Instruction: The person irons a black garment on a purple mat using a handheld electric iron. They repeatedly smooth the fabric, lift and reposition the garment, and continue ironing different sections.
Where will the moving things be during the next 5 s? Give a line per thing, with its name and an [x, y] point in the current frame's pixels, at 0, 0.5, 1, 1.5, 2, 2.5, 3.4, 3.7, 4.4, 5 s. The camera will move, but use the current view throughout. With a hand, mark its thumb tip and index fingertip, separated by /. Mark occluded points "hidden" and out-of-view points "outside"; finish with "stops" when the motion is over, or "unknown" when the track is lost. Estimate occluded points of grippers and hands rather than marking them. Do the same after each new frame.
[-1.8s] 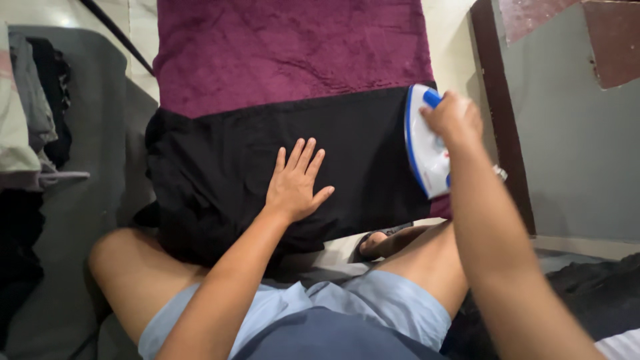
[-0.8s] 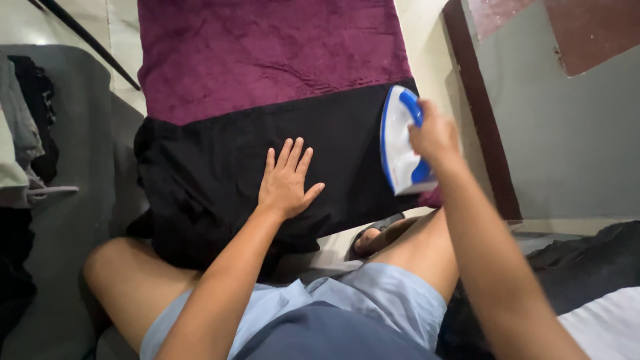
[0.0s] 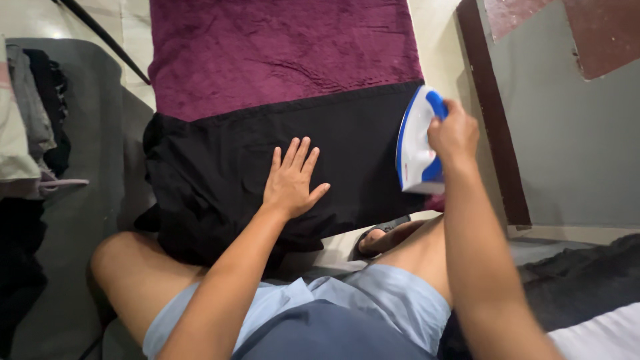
blue and white electric iron: [422, 142] [386, 175] [362, 186] [288, 184] [291, 167] [326, 147] [333, 128] [283, 137] [256, 145] [202, 157]
black garment: [280, 174] [280, 174] [280, 174] [288, 174] [299, 171] [296, 170] [302, 174] [296, 179] [295, 178] [292, 176]
left hand: [327, 186]/[314, 148] [291, 177]/[268, 141] [213, 214]/[188, 195] [180, 216]/[166, 198] [180, 165]/[161, 185] [154, 192]/[145, 192] [163, 146]/[184, 151] [152, 147]/[163, 151] [150, 144]/[144, 144] [147, 141]/[141, 141]
right hand: [438, 117]/[445, 100] [388, 172]/[376, 151] [366, 186]/[352, 170] [286, 181]/[269, 163] [286, 159]/[275, 138] [323, 130]/[320, 108] [335, 120]/[323, 100] [284, 132]/[267, 117] [256, 138]/[237, 125] [196, 153]/[172, 139]

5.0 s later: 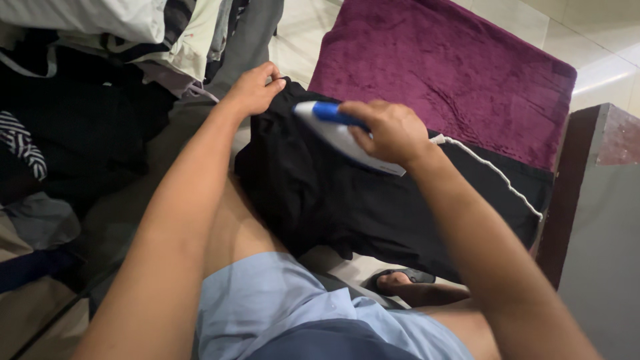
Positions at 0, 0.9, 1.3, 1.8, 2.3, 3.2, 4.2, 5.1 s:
blue and white electric iron: [348, 135] [356, 127] [422, 148] [359, 154] [355, 165] [401, 173] [427, 229] [366, 190]
black garment: [372, 187] [377, 186] [377, 187] [382, 189] [382, 189] [387, 192] stops
left hand: [283, 83]/[276, 80] [283, 82]/[276, 79] [280, 85]/[268, 80] [265, 112]/[272, 107] [268, 105]/[263, 102] [268, 160]/[256, 155] [274, 149]/[258, 146] [266, 158]/[252, 148]
right hand: [350, 130]/[341, 106] [360, 121]/[353, 101] [429, 146]/[422, 124] [359, 149]/[350, 123] [356, 171]/[338, 149] [406, 173]/[395, 148] [441, 240]/[427, 221] [367, 190]/[360, 166]

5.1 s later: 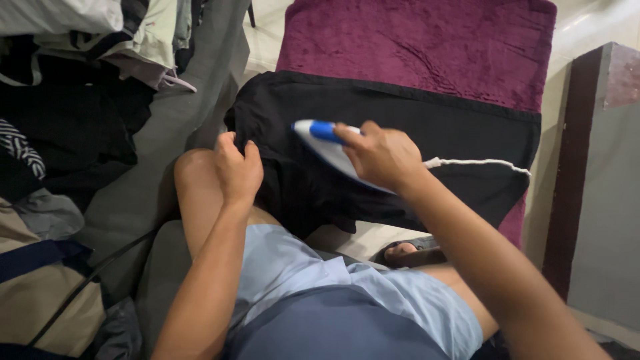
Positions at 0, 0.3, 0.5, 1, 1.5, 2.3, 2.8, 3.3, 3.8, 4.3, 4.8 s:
blue and white electric iron: [344, 153] [357, 168] [357, 166] [351, 162] [357, 113] [380, 109] [358, 137] [376, 159] [373, 162] [365, 118] [359, 111]
left hand: [250, 141]/[236, 134] [260, 142]/[238, 138] [255, 133]/[238, 140] [246, 127]/[235, 132] [252, 128]/[233, 127] [275, 71]/[269, 70] [269, 62]/[262, 61] [266, 68]/[255, 63] [256, 70]/[255, 74] [254, 73]/[251, 75] [253, 71]/[250, 78]
right hand: [345, 153]/[335, 130] [365, 174]/[348, 158] [361, 171]/[349, 151] [358, 169]/[344, 152] [358, 108]/[348, 84] [387, 106]/[377, 86] [367, 146]/[353, 127] [386, 170]/[374, 153] [380, 171]/[369, 153] [371, 117]/[360, 94] [363, 111]/[353, 88]

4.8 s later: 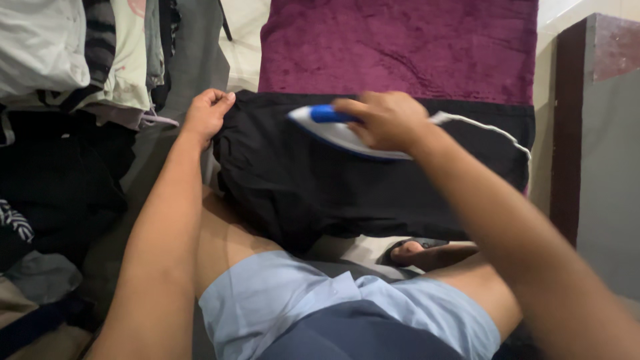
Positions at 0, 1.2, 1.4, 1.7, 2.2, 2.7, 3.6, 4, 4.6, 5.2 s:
blue and white electric iron: [346, 129] [493, 151] [567, 154] [585, 158] [471, 190] [446, 179] [474, 173] [495, 168] [472, 183] [425, 191]
black garment: [360, 168] [371, 171] [372, 171] [386, 179] [380, 177] [377, 170] [373, 171] [376, 163] stops
left hand: [232, 96]/[231, 102] [361, 234]/[365, 222] [359, 232]/[358, 232] [364, 250]/[370, 244] [338, 240]/[332, 229] [262, 159]/[250, 171] [335, 118]/[332, 88] [353, 85]/[347, 75] [323, 117]/[309, 87] [340, 220]/[345, 207]
right hand: [350, 129]/[336, 107] [521, 154]/[533, 130] [603, 160]/[615, 142] [622, 161]/[630, 150] [494, 195]/[494, 171] [456, 182]/[455, 158] [485, 174]/[487, 149] [512, 170]/[517, 145] [493, 194]/[490, 167] [445, 197]/[433, 175]

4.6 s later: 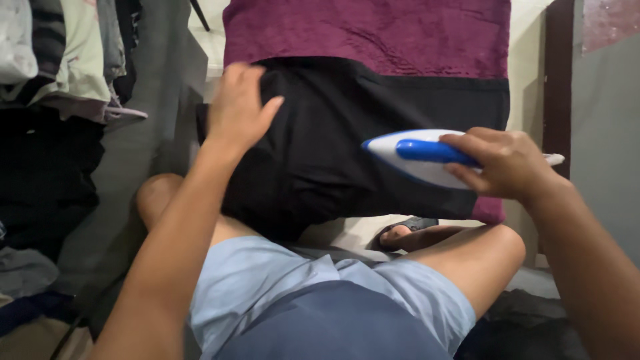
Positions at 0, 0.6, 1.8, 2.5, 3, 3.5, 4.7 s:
blue and white electric iron: [428, 157] [384, 168] [355, 166] [336, 164] [354, 164] [413, 173] [516, 159]
left hand: [278, 99]/[259, 69] [302, 202]/[307, 189] [294, 216]/[296, 214] [292, 214]/[297, 211] [292, 212]/[297, 210] [315, 212]/[308, 196] [403, 75]/[404, 74]
right hand: [448, 167]/[444, 139] [403, 174]/[391, 152] [372, 175]/[352, 155] [348, 174]/[334, 152] [370, 173]/[354, 153] [432, 182]/[424, 157] [528, 160]/[542, 134]

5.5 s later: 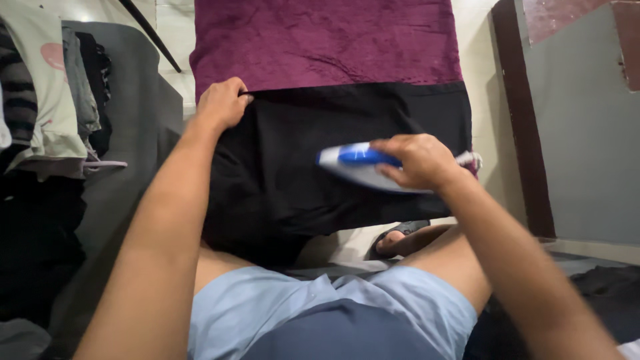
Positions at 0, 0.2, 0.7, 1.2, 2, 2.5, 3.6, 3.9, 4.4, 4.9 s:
blue and white electric iron: [372, 166] [366, 161] [381, 153] [365, 165] [328, 166] [324, 170] [411, 183] [463, 157] [523, 118] [497, 20]
black garment: [325, 163] [324, 163] [318, 163] [324, 162] [324, 159] [326, 164] [311, 160] [313, 171] [314, 172] [328, 179]
left hand: [252, 97]/[243, 90] [252, 94]/[242, 89] [293, 108]/[286, 85] [251, 118]/[240, 96] [230, 100]/[222, 92] [231, 93]/[229, 88] [322, 98]/[307, 95] [309, 109]/[301, 108] [300, 113]/[290, 90] [242, 134]/[225, 118]
right hand: [377, 167]/[371, 144] [371, 163]/[367, 139] [379, 151]/[376, 126] [378, 168]/[369, 143] [331, 169]/[323, 145] [329, 177]/[319, 153] [424, 189]/[415, 166] [478, 151]/[482, 125] [539, 116]/[562, 100] [506, 37]/[525, 16]

